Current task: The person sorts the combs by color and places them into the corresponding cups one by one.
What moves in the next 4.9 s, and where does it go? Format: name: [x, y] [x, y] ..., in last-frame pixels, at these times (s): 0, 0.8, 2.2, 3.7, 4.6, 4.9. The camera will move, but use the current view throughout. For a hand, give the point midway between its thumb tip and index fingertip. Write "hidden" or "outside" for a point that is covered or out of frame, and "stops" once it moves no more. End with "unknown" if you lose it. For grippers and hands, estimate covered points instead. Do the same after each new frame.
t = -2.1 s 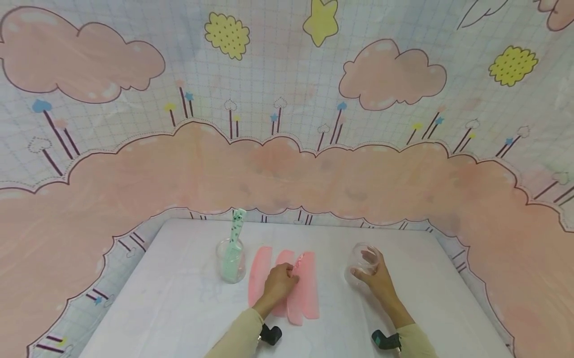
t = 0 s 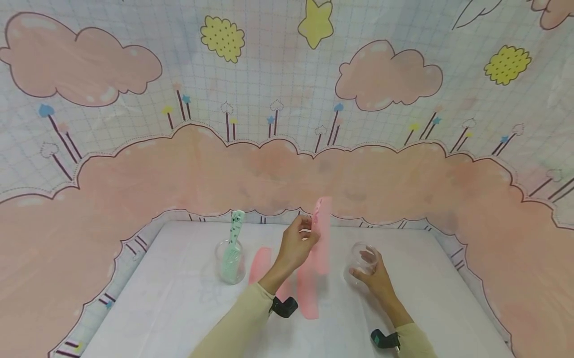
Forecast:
pink comb with printed pattern: [322, 236] [342, 223] [359, 229] [364, 248] stops
left hand: [311, 228] [333, 219] [347, 225] [352, 238] [339, 232] [333, 235]

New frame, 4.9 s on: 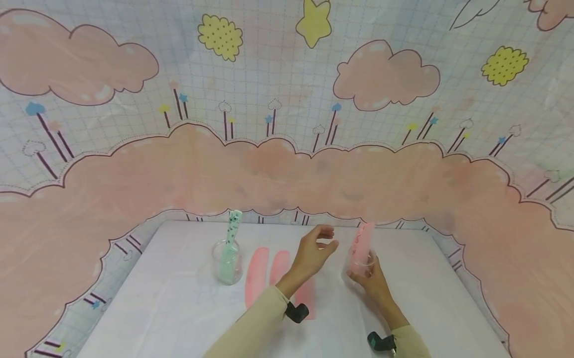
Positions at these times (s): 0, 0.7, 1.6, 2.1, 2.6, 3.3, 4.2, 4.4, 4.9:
plain pink comb: [279, 275] [279, 275] [279, 275] [279, 275] [279, 275] [285, 287] [282, 281] [283, 274] [281, 261]
left hand: [331, 235] [301, 241] [276, 252] [271, 260] [270, 268] [277, 273] [274, 267] [273, 263] [270, 254]

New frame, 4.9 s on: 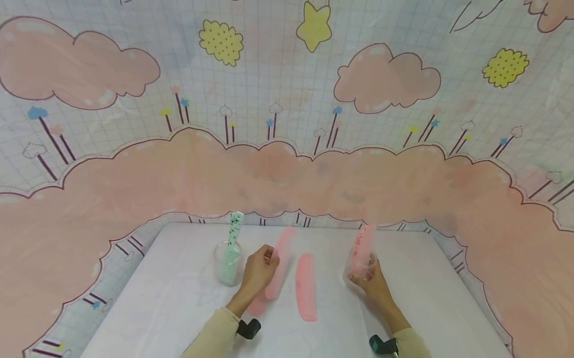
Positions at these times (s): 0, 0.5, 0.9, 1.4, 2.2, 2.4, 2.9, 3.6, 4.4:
plain pink comb: [280, 263] [283, 250] [294, 245] [315, 237] [341, 229] [347, 229] [357, 229] [363, 226] [364, 249]
left hand: [271, 255] [274, 247] [284, 244] [306, 235] [331, 229] [337, 229] [346, 230] [352, 224] [352, 244]

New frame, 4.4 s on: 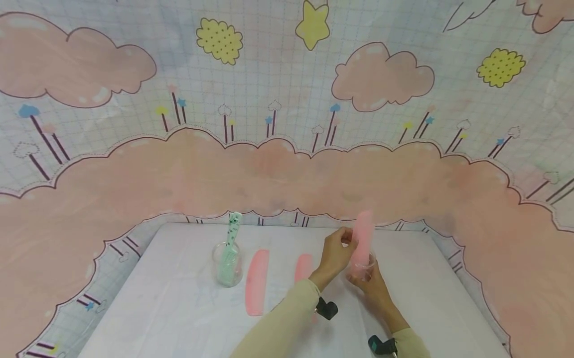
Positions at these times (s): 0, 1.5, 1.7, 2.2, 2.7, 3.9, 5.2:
plain pink comb: [303, 271] [303, 271] [303, 271] [303, 271] [303, 271] [303, 271] [314, 277]
left hand: [350, 237] [349, 237] [348, 236] [341, 237] [329, 238] [301, 253] [301, 265]

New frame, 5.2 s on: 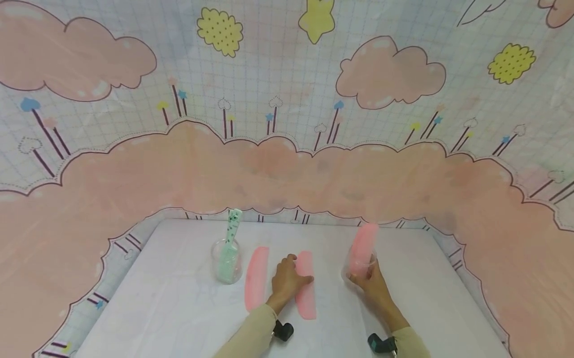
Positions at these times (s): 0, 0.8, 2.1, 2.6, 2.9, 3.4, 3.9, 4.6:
plain pink comb: [305, 284] [304, 286] [302, 270] [307, 256] [309, 251] [317, 241] [327, 237] [345, 231]
left hand: [298, 268] [297, 272] [296, 250] [299, 240] [301, 236] [309, 228] [318, 223] [335, 221]

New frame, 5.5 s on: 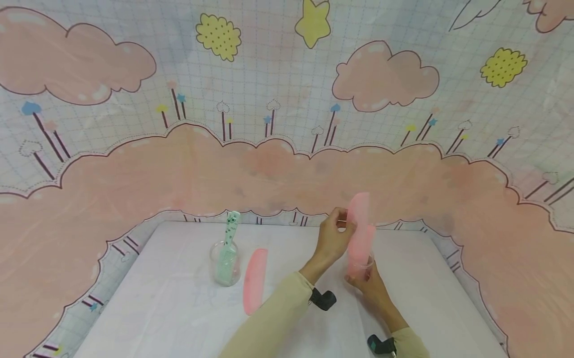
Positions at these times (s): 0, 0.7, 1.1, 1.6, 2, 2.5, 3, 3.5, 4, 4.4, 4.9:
plain pink comb: [358, 227] [359, 236] [360, 241] [361, 245] [361, 250] stops
left hand: [348, 218] [349, 227] [348, 231] [349, 236] [349, 244] [345, 244] [333, 237] [318, 231] [304, 231] [288, 237] [275, 247]

